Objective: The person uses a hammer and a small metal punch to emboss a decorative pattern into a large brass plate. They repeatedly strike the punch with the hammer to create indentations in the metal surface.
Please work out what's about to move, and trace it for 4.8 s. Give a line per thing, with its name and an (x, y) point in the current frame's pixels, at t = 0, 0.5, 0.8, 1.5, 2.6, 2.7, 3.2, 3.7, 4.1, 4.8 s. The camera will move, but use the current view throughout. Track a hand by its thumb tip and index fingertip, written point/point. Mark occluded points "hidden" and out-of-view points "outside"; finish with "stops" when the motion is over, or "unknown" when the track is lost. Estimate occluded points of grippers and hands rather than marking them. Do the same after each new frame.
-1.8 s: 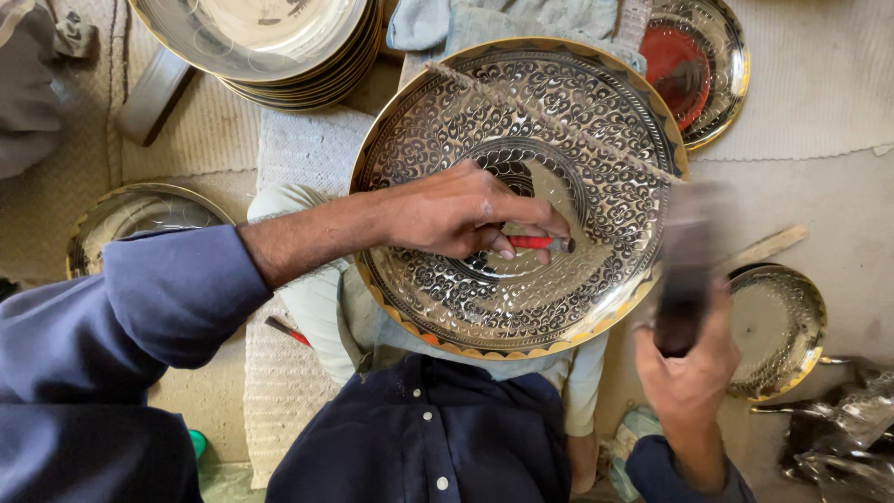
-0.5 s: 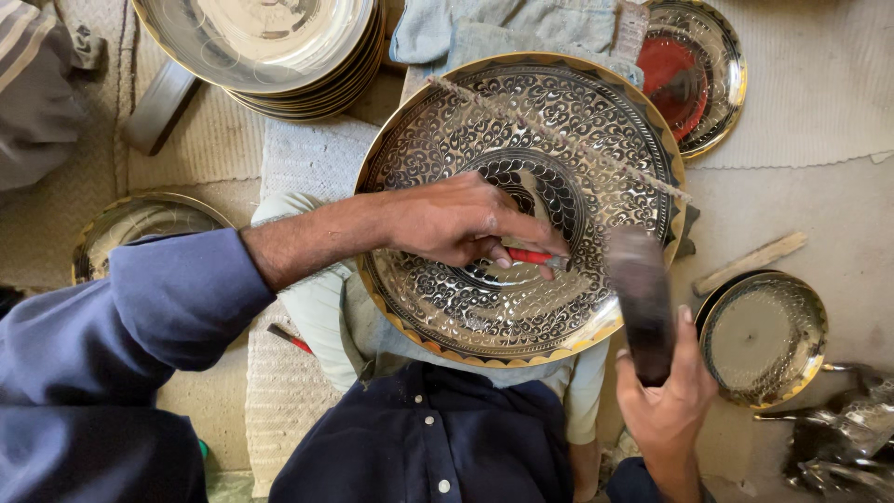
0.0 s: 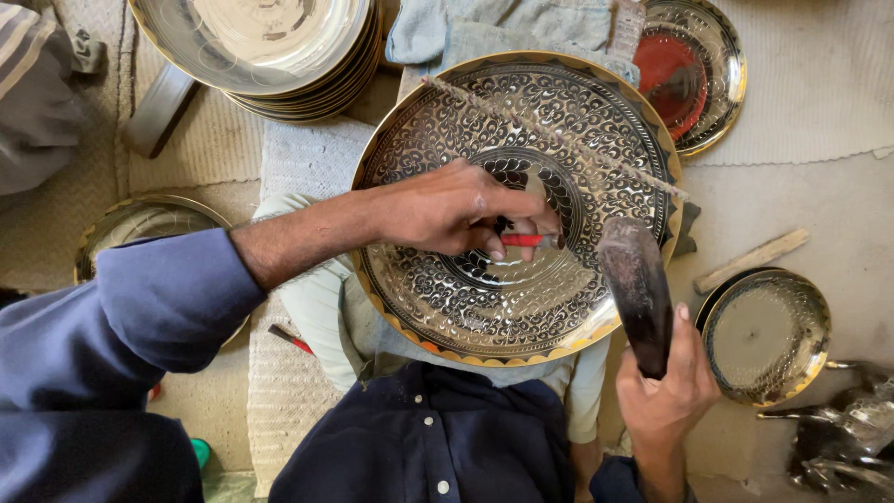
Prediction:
dark wooden mallet: (638, 296) (693, 305) (613, 279) (620, 274) (623, 280) (703, 280) (616, 289) (689, 306) (707, 284) (710, 278)
left hand: (509, 252)/(558, 223) (510, 253)/(557, 226) (506, 250)/(555, 226) (507, 251)/(545, 228) (495, 241)/(556, 233) (496, 241)/(559, 233) (494, 242)/(558, 232) (500, 247)/(556, 232) (492, 245)/(558, 231) (503, 248)/(563, 233)
right hand: (644, 343)/(687, 306) (642, 343)/(712, 315) (635, 334)/(692, 287) (639, 326)/(690, 276) (640, 335)/(692, 286) (644, 335)/(704, 288) (638, 350)/(672, 300) (632, 345)/(691, 314) (634, 338)/(686, 293) (644, 336)/(695, 287)

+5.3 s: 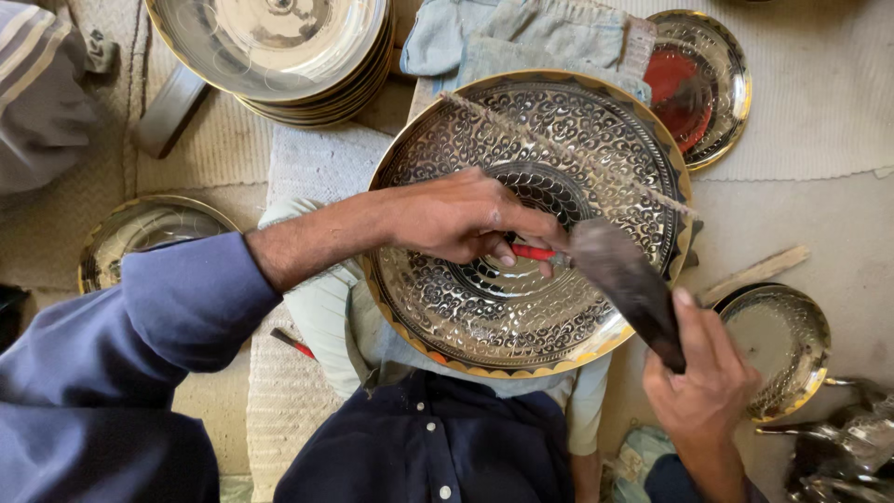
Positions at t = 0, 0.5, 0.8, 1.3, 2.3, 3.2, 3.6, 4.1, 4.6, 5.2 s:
red-wrapped metal punch: (536, 254) (535, 260) (535, 262) (539, 195) (548, 211) (556, 211) (555, 210) (557, 212) (558, 217) (559, 222)
dark wooden mallet: (631, 289) (647, 306) (656, 313) (706, 371) (737, 189) (706, 134) (681, 143) (674, 146) (620, 188) (622, 198)
left hand: (510, 254)/(564, 245) (495, 249)/(567, 250) (486, 253)/(571, 248) (537, 222)/(555, 167) (549, 233)/(555, 183) (545, 235)/(556, 190) (549, 232)/(562, 181) (549, 236)/(564, 188) (551, 238)/(565, 194) (554, 239)/(572, 195)
right hand: (654, 346)/(699, 295) (659, 347)/(680, 300) (662, 351)/(698, 308) (605, 345)/(687, 328) (680, 277)/(784, 209) (695, 233)/(706, 140) (700, 229)/(724, 143) (685, 234)/(725, 128) (697, 251)/(683, 163) (700, 250)/(686, 177)

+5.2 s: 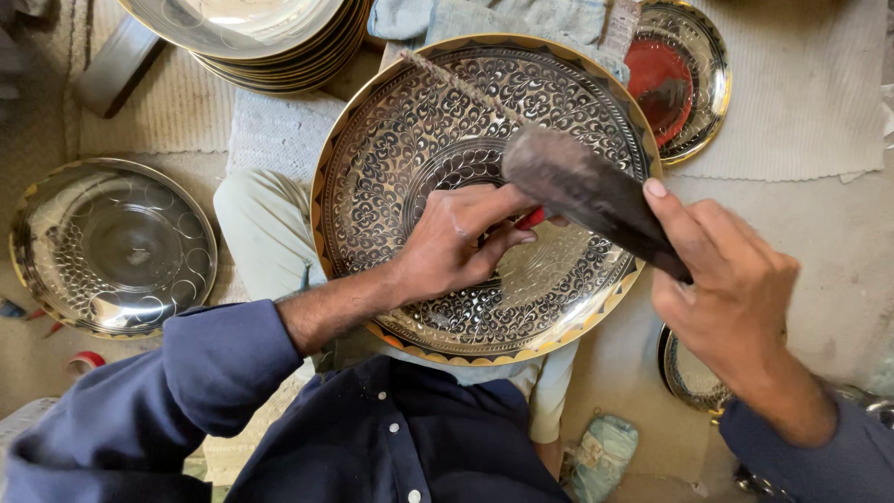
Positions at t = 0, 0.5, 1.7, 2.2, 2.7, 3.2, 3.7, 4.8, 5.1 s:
red-wrapped metal punch: (534, 218) (528, 217) (534, 221) (533, 225) (536, 224) (539, 226) (538, 228) (531, 239) (532, 226)
dark wooden mallet: (598, 196) (652, 203) (618, 215) (622, 220) (686, 204) (746, 196) (634, 229) (602, 243) (664, 271)
left hand: (527, 234)/(548, 190) (522, 237)/(545, 188) (519, 239)/(549, 197) (520, 242)/(548, 199) (517, 242)/(556, 196) (513, 242)/(555, 198) (511, 246)/(561, 205) (510, 254)/(557, 218) (515, 248)/(558, 205)
right hand: (671, 251)/(664, 178) (716, 247)/(732, 216) (660, 274)/(712, 205) (656, 279)/(676, 211) (654, 276)/(721, 205) (652, 275)/(708, 209) (653, 282)/(708, 217) (646, 297)/(681, 242) (628, 315)/(700, 275)

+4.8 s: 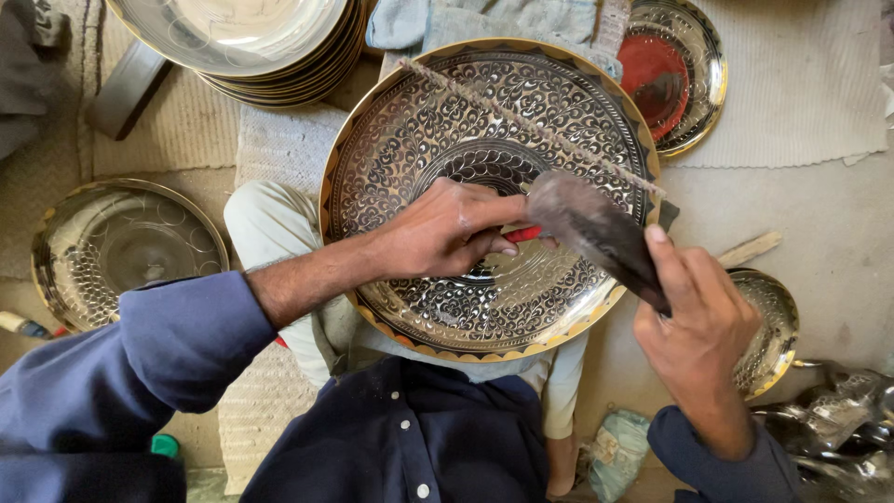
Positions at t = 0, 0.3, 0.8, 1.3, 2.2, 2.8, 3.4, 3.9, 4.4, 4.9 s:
dark wooden mallet: (601, 235) (666, 260) (708, 293) (713, 219) (684, 208) (608, 229) (708, 218) (634, 246) (631, 261) (761, 259)
left hand: (507, 250)/(550, 211) (511, 244)/(550, 199) (510, 242)/(546, 205) (510, 244)/(546, 205) (508, 240)/(556, 202) (502, 243)/(552, 205) (504, 241)/(549, 210) (492, 242)/(550, 215) (497, 248)/(550, 219) (511, 239)/(546, 193)
right hand: (649, 288)/(679, 230) (633, 307)/(702, 262) (613, 313)/(705, 303) (650, 295)/(723, 237) (640, 284)/(713, 221) (640, 286)/(680, 224) (646, 296)/(709, 237) (641, 310)/(670, 250) (636, 315)/(686, 260) (653, 311)/(755, 272)

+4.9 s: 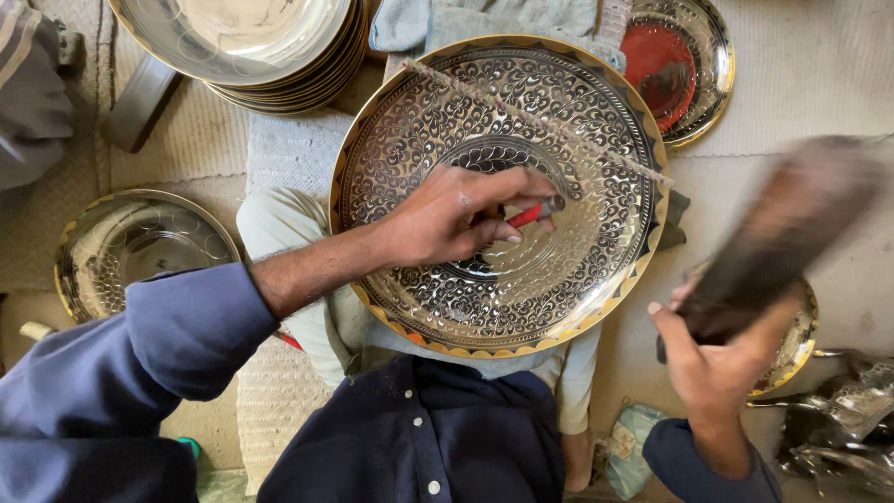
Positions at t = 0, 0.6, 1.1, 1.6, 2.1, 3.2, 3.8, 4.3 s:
red-wrapped metal punch: (531, 214) (524, 227) (524, 224) (527, 224) (524, 226) (522, 230) (520, 208) (519, 216)
dark wooden mallet: (768, 245) (705, 260) (690, 250) (674, 246) (614, 243) (619, 245) (618, 241) (749, 261)
left hand: (512, 233)/(545, 186) (494, 234)/(544, 208) (502, 240)/(551, 205) (502, 237)/(549, 202) (502, 238)/(554, 201) (489, 237)/(551, 209) (503, 226)/(541, 190) (501, 235)/(538, 198)
right hand: (660, 302)/(763, 258) (670, 303)/(789, 287) (645, 300)/(697, 248) (649, 296)/(676, 237) (649, 289)/(692, 236) (653, 295)/(689, 237) (654, 291)/(670, 244) (719, 295)/(809, 280)

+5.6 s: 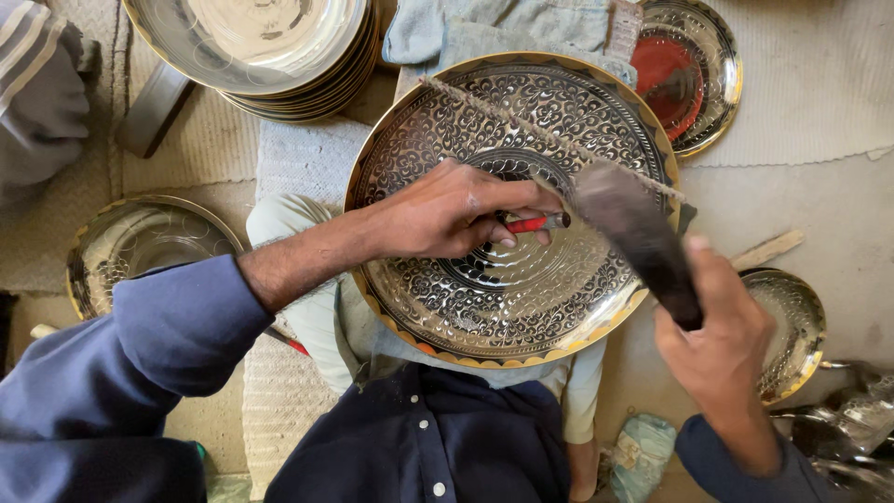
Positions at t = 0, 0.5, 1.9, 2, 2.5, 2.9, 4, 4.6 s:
red-wrapped metal punch: (532, 224) (533, 225) (531, 234) (532, 235) (526, 218) (546, 200) (539, 210) (541, 212)
dark wooden mallet: (641, 242) (680, 244) (634, 258) (682, 254) (648, 259) (708, 341) (815, 316) (714, 191)
left hand: (508, 233)/(556, 205) (513, 242)/(564, 205) (509, 244)/(554, 217) (507, 243)/(559, 216) (519, 225)/(556, 196) (538, 224)/(565, 173) (529, 230)/(552, 185) (519, 223)/(556, 187)
right hand: (663, 301)/(711, 242) (653, 299)/(704, 238) (670, 308)/(707, 249) (671, 312)/(700, 256) (667, 309)/(724, 266) (610, 323)/(702, 318) (728, 293)/(873, 273) (690, 265)/(767, 205)

